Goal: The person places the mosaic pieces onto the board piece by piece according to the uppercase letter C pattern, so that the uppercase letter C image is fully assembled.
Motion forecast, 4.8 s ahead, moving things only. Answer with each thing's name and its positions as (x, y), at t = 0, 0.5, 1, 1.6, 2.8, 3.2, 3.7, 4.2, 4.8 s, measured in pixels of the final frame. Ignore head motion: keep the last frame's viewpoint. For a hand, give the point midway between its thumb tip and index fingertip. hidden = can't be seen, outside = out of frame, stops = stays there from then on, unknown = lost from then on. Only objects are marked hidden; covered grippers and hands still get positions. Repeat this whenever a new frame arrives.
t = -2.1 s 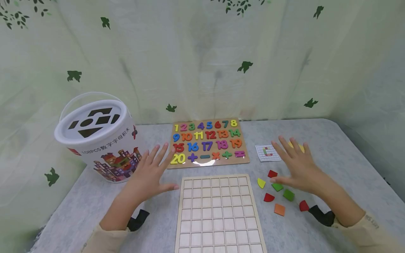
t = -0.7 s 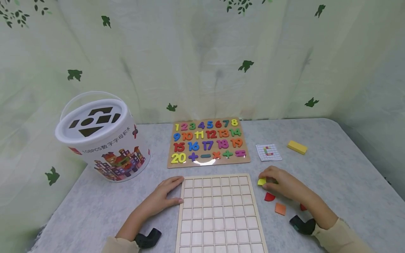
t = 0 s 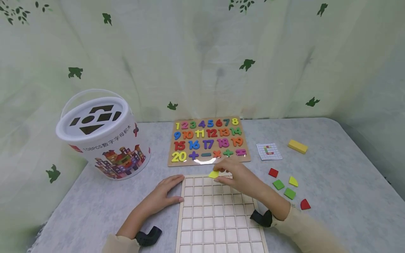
yellow quarter-circle tile: (214, 174) (207, 190) stops
red square tile: (273, 172) (273, 172) (273, 172) (273, 172) (273, 173) (271, 171) (248, 165) (219, 176) (218, 188)
right hand: (209, 177) (201, 190) (201, 192) (219, 175) (265, 174) (263, 172) (239, 165) (212, 176) (210, 189)

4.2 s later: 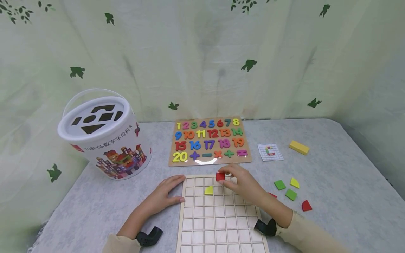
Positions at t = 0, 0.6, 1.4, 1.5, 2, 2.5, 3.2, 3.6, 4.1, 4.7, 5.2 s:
red square tile: (220, 176) (219, 189) stops
yellow quarter-circle tile: (295, 183) (295, 183) (295, 183) (295, 183) (295, 183) (295, 182) (287, 172) (257, 166) (230, 178) (228, 189) (227, 190)
right hand: (213, 177) (211, 189) (218, 183) (221, 181) (266, 177) (284, 180) (278, 172) (249, 167) (221, 179) (221, 188) (220, 191)

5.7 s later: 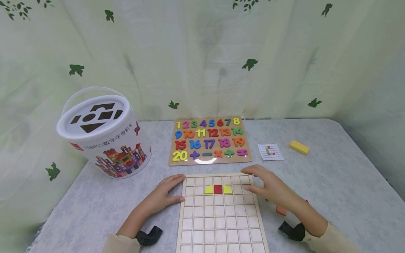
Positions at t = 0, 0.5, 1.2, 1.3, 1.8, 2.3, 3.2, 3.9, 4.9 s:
green square tile: (291, 194) (291, 194) (290, 193) (287, 191) (256, 182) (220, 182) (212, 199) (209, 200) (208, 200)
right hand: (237, 179) (272, 187) (282, 193) (279, 191) (250, 183) (215, 184) (205, 199) (204, 200) (256, 182)

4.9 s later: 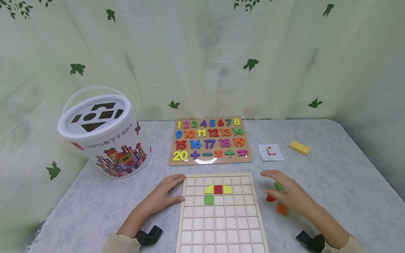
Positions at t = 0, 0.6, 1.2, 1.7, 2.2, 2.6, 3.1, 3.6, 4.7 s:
green square tile: (278, 186) (281, 186) (271, 183) (242, 180) (211, 193) (210, 210) stops
right hand: (256, 183) (274, 188) (263, 185) (235, 182) (205, 195) (203, 209) (203, 211) (205, 209) (262, 194)

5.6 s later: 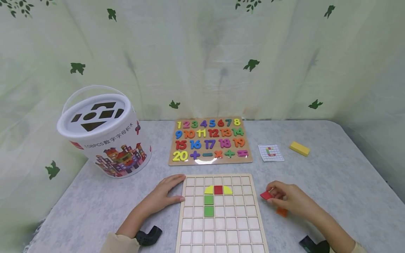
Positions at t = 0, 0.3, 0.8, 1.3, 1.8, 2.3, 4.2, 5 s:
red quarter-circle tile: (266, 195) (254, 197) (225, 217) (212, 225) stops
orange square tile: (282, 212) (282, 212) (282, 212) (282, 212) (282, 212) (282, 212) (282, 211) (261, 212)
right hand: (260, 196) (251, 199) (221, 219) (207, 227) (204, 226) (203, 223) (274, 211) (255, 212)

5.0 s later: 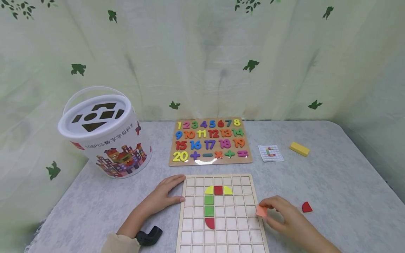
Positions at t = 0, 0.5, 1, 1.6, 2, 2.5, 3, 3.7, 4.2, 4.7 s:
orange square tile: (261, 212) (229, 220) (220, 223) stops
red quarter-circle tile: (307, 207) (307, 207) (307, 207) (307, 207) (307, 207) (307, 207) (307, 208) (290, 206) (260, 208) (238, 216)
right hand: (255, 212) (223, 222) (214, 224) (217, 224) (239, 210) (279, 202) (296, 209) (280, 206) (249, 208) (227, 217)

